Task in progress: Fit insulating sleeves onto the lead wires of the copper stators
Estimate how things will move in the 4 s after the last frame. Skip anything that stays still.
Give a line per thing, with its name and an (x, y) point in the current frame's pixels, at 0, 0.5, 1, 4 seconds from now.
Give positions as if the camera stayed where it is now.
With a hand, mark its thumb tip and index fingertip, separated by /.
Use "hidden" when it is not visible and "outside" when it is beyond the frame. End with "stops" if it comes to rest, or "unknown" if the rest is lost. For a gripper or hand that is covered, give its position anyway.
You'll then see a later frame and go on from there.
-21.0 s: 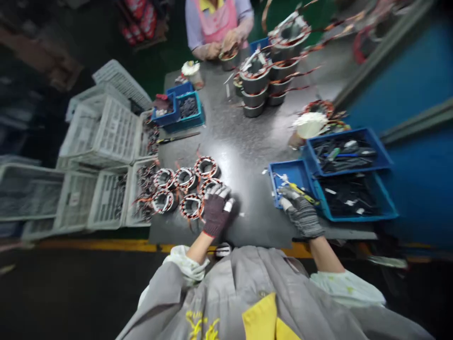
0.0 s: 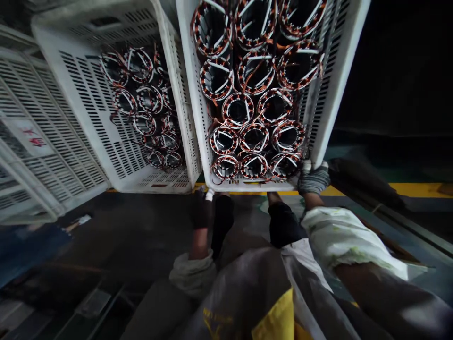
white plastic crate of stators: (258, 85) (248, 81) (258, 90) (258, 90)
left hand: (208, 191)/(206, 188) (222, 181)/(220, 176) outside/(436, 168) unknown

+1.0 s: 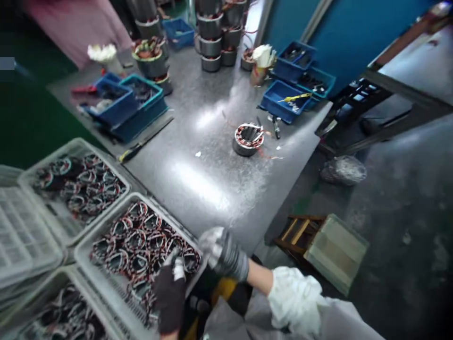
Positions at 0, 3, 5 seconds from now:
green and black marker pen: (277, 127) (249, 170) hidden
white plastic crate of stators: (138, 263) (138, 263) (147, 263)
left hand: (176, 268)/(177, 259) (183, 264)/(192, 265) outside
right hand: (206, 257)/(196, 254) (242, 180)/(239, 180) (174, 301)/(177, 301)

